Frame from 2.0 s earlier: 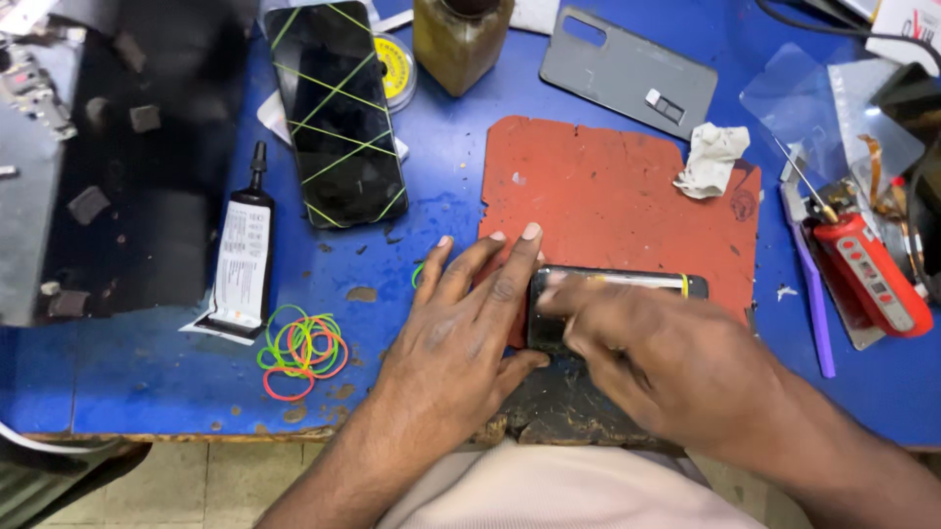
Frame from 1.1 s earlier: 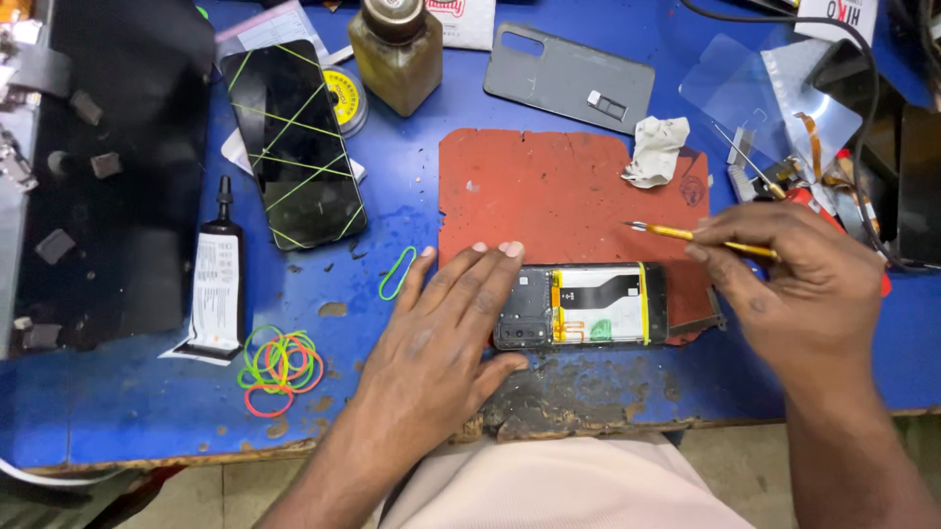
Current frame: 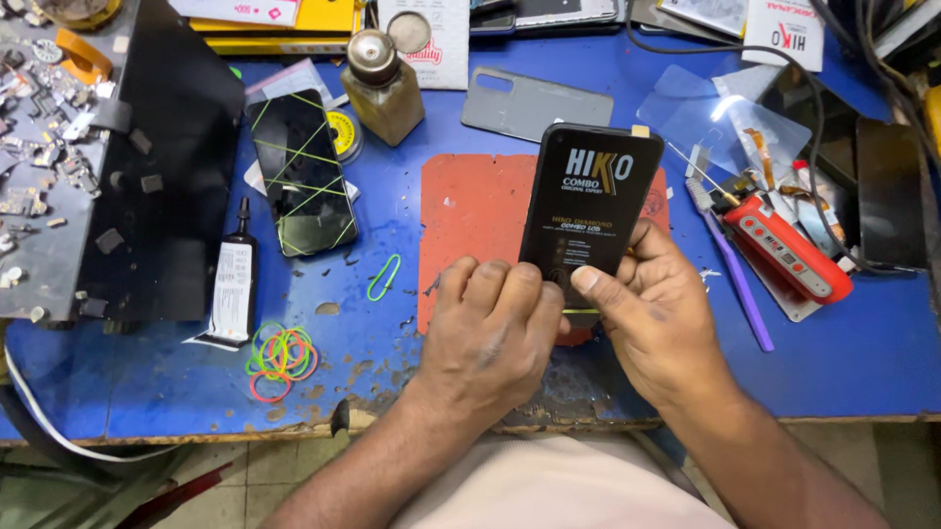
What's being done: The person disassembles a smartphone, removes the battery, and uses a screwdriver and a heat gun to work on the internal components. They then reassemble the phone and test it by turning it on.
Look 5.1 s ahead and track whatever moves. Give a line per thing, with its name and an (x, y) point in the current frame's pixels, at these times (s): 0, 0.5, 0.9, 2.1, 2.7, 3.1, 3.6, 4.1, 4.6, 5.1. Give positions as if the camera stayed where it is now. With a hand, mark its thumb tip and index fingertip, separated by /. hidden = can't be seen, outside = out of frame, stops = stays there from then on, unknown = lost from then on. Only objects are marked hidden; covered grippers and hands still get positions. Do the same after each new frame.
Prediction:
black smartphone with open back: (585, 220) (785, 119) (530, 270) (533, 276) (526, 335) (399, 255) (395, 254) (394, 288) (392, 308) (397, 295)
yellow-green rubber band: (579, 312) (462, 215) (376, 144) stops
SIM card tray: (568, 130) (568, 130) (568, 130) (568, 130) (568, 130) (564, 126) (549, 199) (529, 291) (503, 314) (515, 299)
left hand: (564, 313)/(546, 295) (449, 289)/(440, 285) (513, 279)/(507, 222) (513, 278)/(517, 253) (499, 369)/(495, 351) (423, 286)/(425, 254) (421, 279)/(423, 248) (422, 315)/(428, 280) (447, 339)/(441, 303) (442, 320)/(440, 281)
right hand: (585, 272)/(590, 232) (724, 189)/(754, 144) (567, 316)/(592, 238) (570, 311)/(596, 236) (578, 291)/(553, 244) (566, 125)/(573, 112) (575, 141)/(584, 135) (555, 299)/(545, 281) (527, 333)/(521, 313) (550, 316)/(545, 296)

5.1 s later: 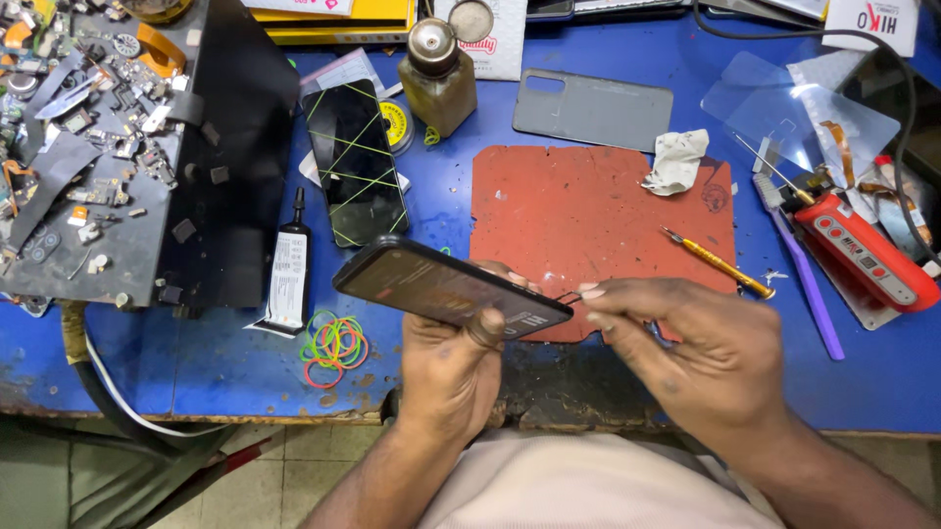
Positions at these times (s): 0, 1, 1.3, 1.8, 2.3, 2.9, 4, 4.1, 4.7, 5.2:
black smartphone with open back: (450, 289) (569, 301) (562, 330) (626, 357) (585, 343) (566, 306) (577, 292) (577, 290) (578, 289) (568, 298)
red rotary tool with thin metal shaft: (863, 251) (863, 251) (863, 251) (863, 251) (863, 251) (863, 251) (861, 240) (927, 219) (799, 359) (781, 362)
left hand: (496, 317)/(492, 276) (499, 285)/(489, 251) (465, 313)/(458, 264) (441, 375)/(415, 244) (581, 372)/(553, 269) (560, 327)/(543, 251) (465, 331)/(470, 296) (476, 330)/(481, 294) (586, 353)/(613, 293) (637, 362)/(685, 295)
right hand: (606, 316)/(602, 295) (639, 319)/(648, 253) (597, 388)/(578, 331) (650, 419)/(650, 356) (620, 392)/(610, 363) (610, 368)/(638, 307) (834, 254)/(879, 200) (874, 239)/(931, 189) (764, 377)/(787, 314) (758, 389)/(770, 326)

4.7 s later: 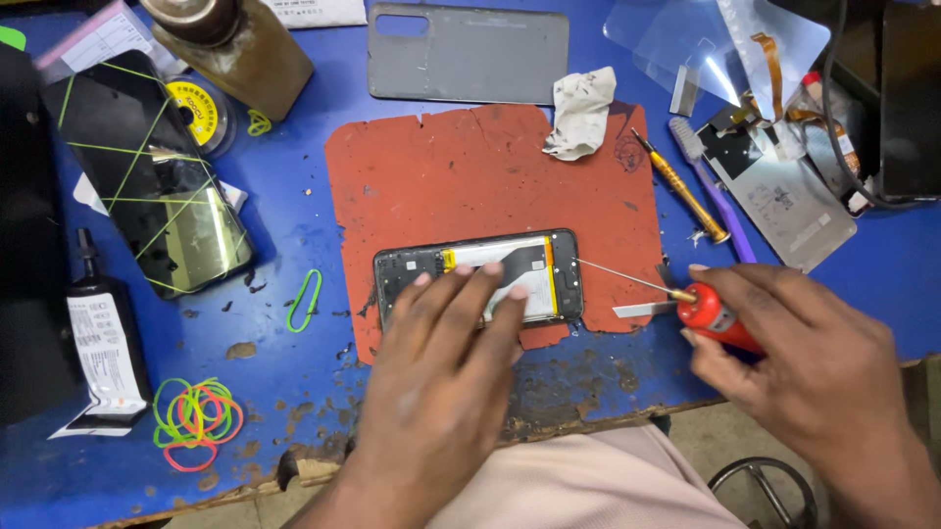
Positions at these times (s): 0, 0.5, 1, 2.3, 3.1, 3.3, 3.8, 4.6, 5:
red rotary tool with thin metal shaft: (723, 319) (706, 320) (707, 319) (705, 335) (662, 340) (644, 341) (606, 346) (538, 353) (528, 344)
flat metal blade: (641, 310) (641, 310) (641, 310) (641, 310) (631, 289) (622, 282) (618, 284) hidden hidden
left hand: (499, 355)/(515, 286) (559, 345)/(601, 266) (550, 353)/(609, 272) (476, 350)/(506, 280) (423, 348)/(379, 244) (423, 348)/(379, 244) (408, 356)/(379, 240) (412, 351)/(375, 241) (421, 342)/(358, 235)
right hand: (690, 336)/(709, 269) (685, 347)/(692, 281) (687, 344)/(695, 280) (707, 336)/(700, 296) (673, 346)/(660, 298) (652, 363)/(642, 294) (616, 375)/(609, 306) (550, 369)/(541, 309) (547, 357)/(533, 297)

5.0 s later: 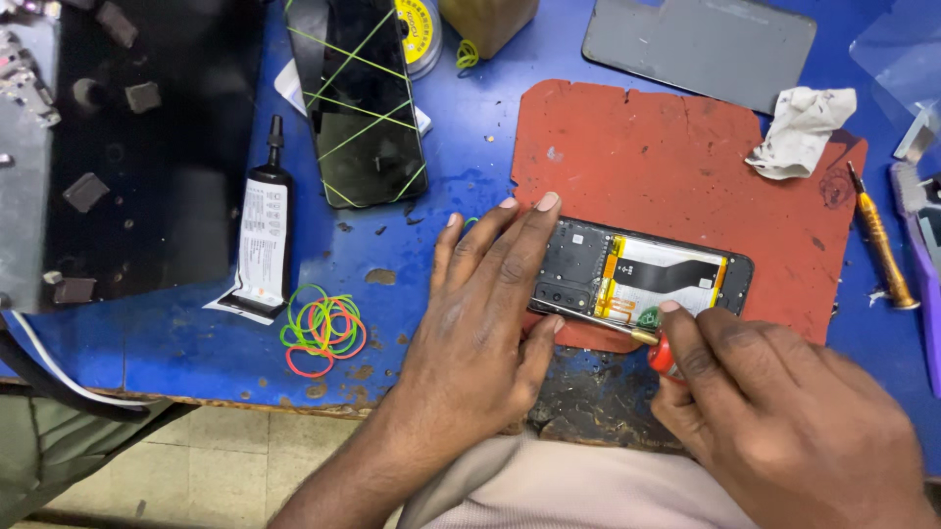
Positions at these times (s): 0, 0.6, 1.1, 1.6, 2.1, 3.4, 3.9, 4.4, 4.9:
red rotary tool with thin metal shaft: (665, 357) (702, 287) (707, 288) (706, 293) (706, 296) (692, 309) (695, 308) (711, 282) (729, 267)
left hand: (550, 323)/(540, 201) (556, 338)/(592, 229) (558, 340)/(594, 229) (563, 339)/(601, 241) (561, 344)/(598, 249) (556, 339)/(588, 261) (544, 349)/(578, 273) (546, 345)/(581, 268) (550, 342)/(578, 269)
right hand: (670, 375)/(679, 312) (704, 317)/(711, 239) (698, 325)/(707, 265) (694, 320)/(706, 245) (695, 326)/(704, 252) (681, 347)/(692, 266) (701, 329)/(691, 265) (709, 303)/(711, 232) (739, 294)/(725, 240)

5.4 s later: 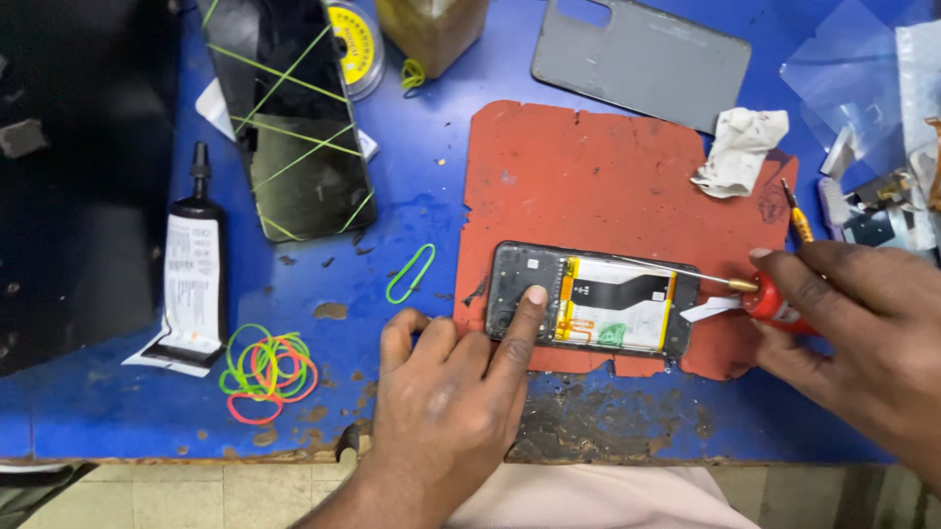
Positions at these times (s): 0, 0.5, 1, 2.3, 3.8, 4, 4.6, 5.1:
black smartphone with open back: (591, 301) (586, 305) (587, 304) (571, 304) (588, 298) stops
red rotary tool with thin metal shaft: (775, 303) (794, 313) (734, 298) (801, 320) outside outside hidden hidden
black glue tube with white label: (193, 279) (193, 279) (193, 279) (193, 279) (193, 279) (193, 279) (193, 279) (332, 364)
black glue cap with pin: (200, 160) (200, 160) (200, 160) (200, 160) (200, 160) (200, 160) (200, 160) (225, 288)
flat metal blade: (709, 310) (709, 310) hidden hidden (791, 247) (786, 254) (771, 274) (771, 274)
left hand: (511, 365)/(534, 292) (504, 367)/(532, 290) (502, 366)/(534, 292) (492, 364)/(525, 291) (742, 297)/(778, 276) (762, 328)/(791, 310) (488, 406)/(501, 413) (242, 245)/(164, 176)
right hand: (766, 318)/(764, 248) (782, 321)/(781, 265) (727, 332)/(721, 252) (766, 343)/(782, 271) (874, 352)/outside (904, 332)/outside (827, 284)/(839, 277) (734, 316)/(750, 309)

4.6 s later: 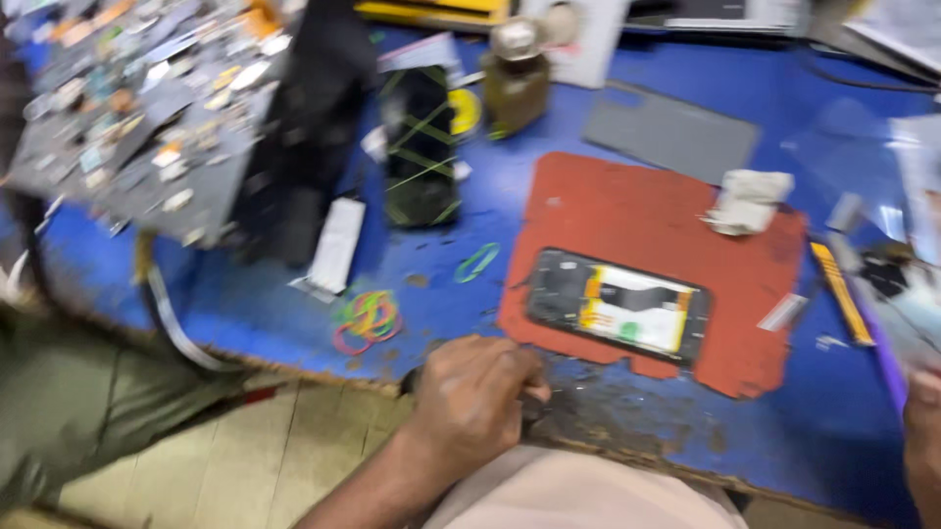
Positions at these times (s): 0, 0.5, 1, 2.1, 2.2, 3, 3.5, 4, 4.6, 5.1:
black glue tube with white label: (337, 247) (412, 306) (522, 391) (586, 281) (585, 279) (590, 252) (604, 241) (639, 248) (675, 256) (717, 268)
black glue cap with pin: (357, 173) (363, 235) (374, 339) (465, 327) stops
left hand: (520, 379)/(528, 374) (370, 236)/(340, 183) (519, 425)/(497, 336) (485, 326)/(476, 327) (485, 327)/(477, 327) (485, 329)/(477, 328) (483, 327)/(475, 326) (477, 325)/(480, 302) stops
right hand: (893, 367)/(907, 362) (763, 361)/(777, 354) (645, 446)/(663, 362) (613, 304)/(617, 273) (612, 305)/(616, 272) (627, 265)/(620, 246) (629, 249)/(636, 233) (684, 263)/(672, 245) (731, 275)/(710, 252) (778, 295)/(745, 264)

